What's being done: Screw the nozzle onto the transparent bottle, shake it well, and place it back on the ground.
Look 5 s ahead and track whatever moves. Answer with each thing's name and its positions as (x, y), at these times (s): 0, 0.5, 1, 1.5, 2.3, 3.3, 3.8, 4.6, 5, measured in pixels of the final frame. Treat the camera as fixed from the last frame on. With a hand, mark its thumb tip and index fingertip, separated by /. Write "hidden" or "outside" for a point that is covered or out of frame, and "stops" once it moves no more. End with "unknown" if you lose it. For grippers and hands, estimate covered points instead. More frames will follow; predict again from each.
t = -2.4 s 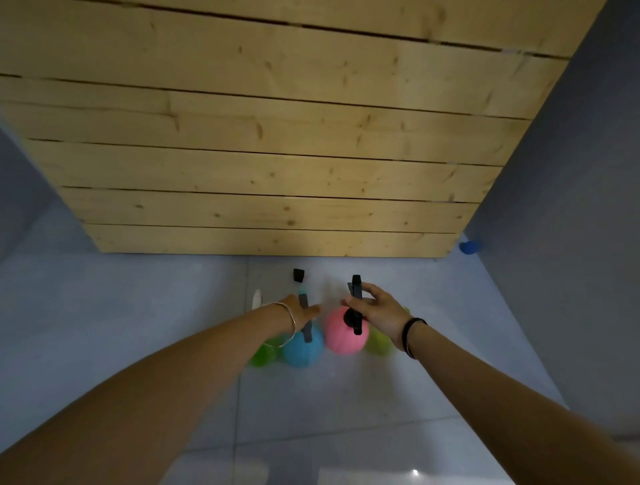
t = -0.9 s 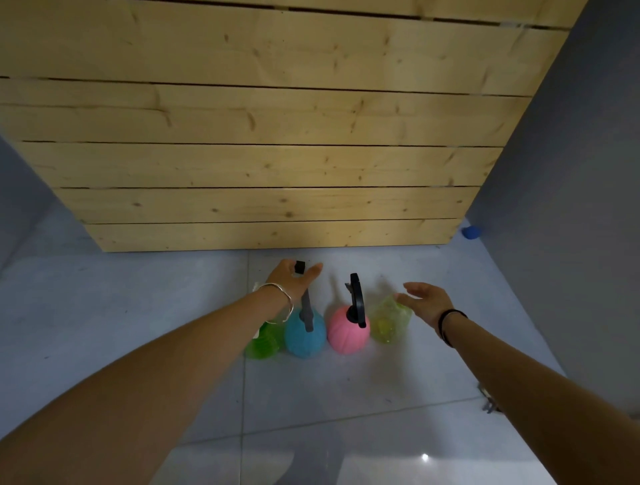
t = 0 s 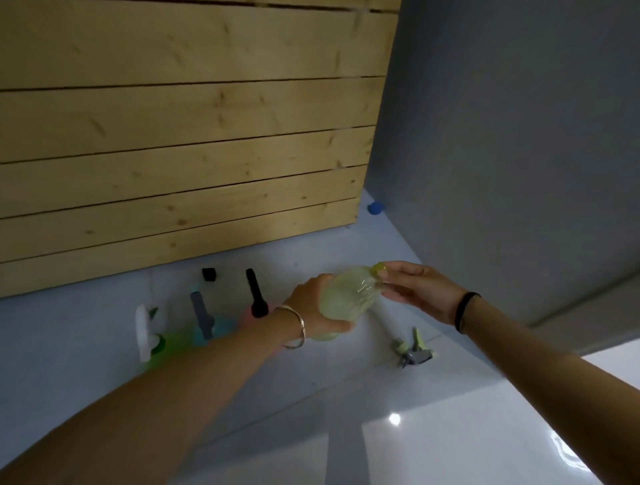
transparent yellow-green bottle: (347, 295) (353, 327) (349, 324) (347, 320) (309, 301) (225, 343) (201, 331) (276, 385) (269, 401)
gray and light green spray nozzle with tube: (414, 353) (414, 353) (403, 354) (403, 354) (446, 218) (506, 230) (520, 236) (414, 235) (407, 241)
left hand: (352, 324)/(336, 276) (357, 351)/(339, 312) (355, 348)/(337, 312) (354, 343)/(334, 308) (337, 314)/(297, 258) (267, 365)/(234, 289) (250, 348)/(215, 288) (299, 405)/(291, 291) (297, 414)/(290, 293)
right hand: (379, 277)/(370, 271) (424, 340)/(440, 351) (403, 359)/(423, 360) (415, 356)/(423, 360) (461, 221)/(445, 214) (478, 235)/(481, 229) (487, 258)/(503, 248) (383, 294)/(397, 243) (363, 308)/(381, 273)

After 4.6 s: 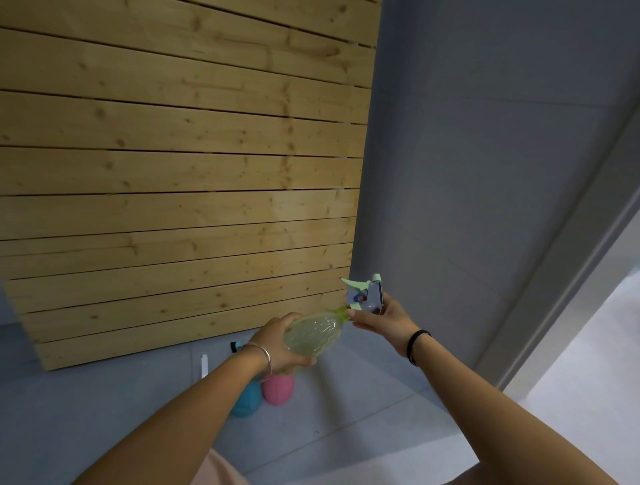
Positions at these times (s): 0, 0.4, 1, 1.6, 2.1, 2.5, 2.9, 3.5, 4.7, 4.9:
transparent yellow-green bottle: (311, 335) (310, 337) (314, 313) (335, 331) (331, 321) (331, 317) (333, 325) (323, 316) (325, 332) (319, 327)
gray and light green spray nozzle with tube: (366, 295) (362, 297) (379, 282) (372, 264) (361, 249) (363, 248) (350, 245) (356, 244) (348, 251) (347, 249)
left hand: (316, 363)/(310, 320) (316, 363)/(310, 319) (293, 290)/(297, 304) (350, 348)/(333, 312) (346, 334)/(334, 304) (349, 328)/(334, 296) (354, 324)/(342, 303) (349, 312)/(329, 291) (339, 305)/(342, 316) (334, 301)/(336, 306)
right hand: (349, 311)/(356, 296) (341, 317)/(348, 306) (354, 295)/(356, 290) (347, 269)/(347, 273) (342, 254)/(341, 258) (340, 250)/(346, 253) (333, 253)/(328, 269) (335, 251)/(328, 263) (333, 256)/(319, 269) (334, 257)/(322, 264)

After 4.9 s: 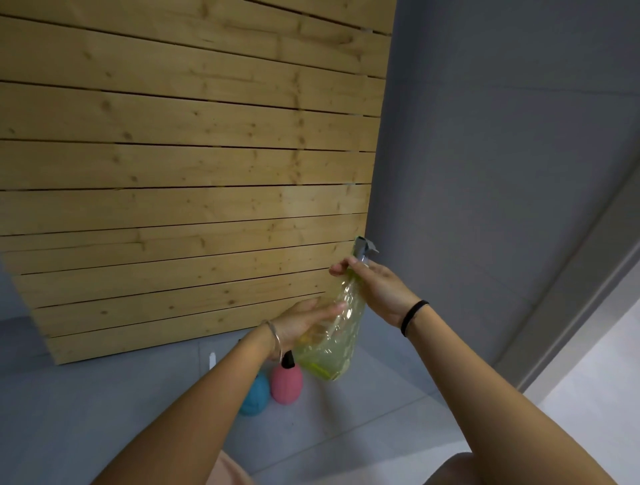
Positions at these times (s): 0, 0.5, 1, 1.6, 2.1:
transparent yellow-green bottle: (332, 331) (324, 326) (318, 324) (330, 347) (315, 356)
gray and light green spray nozzle with tube: (362, 249) (358, 249) (341, 261) (333, 314) (324, 327)
left hand: (348, 304)/(350, 309) (344, 305)/(343, 312) (340, 328)/(324, 299) (283, 352)/(285, 326) (283, 364)/(289, 338)
right hand: (347, 257)/(335, 265) (338, 258)/(330, 264) (342, 245)/(323, 267) (328, 311)/(327, 327) (320, 327)/(320, 342)

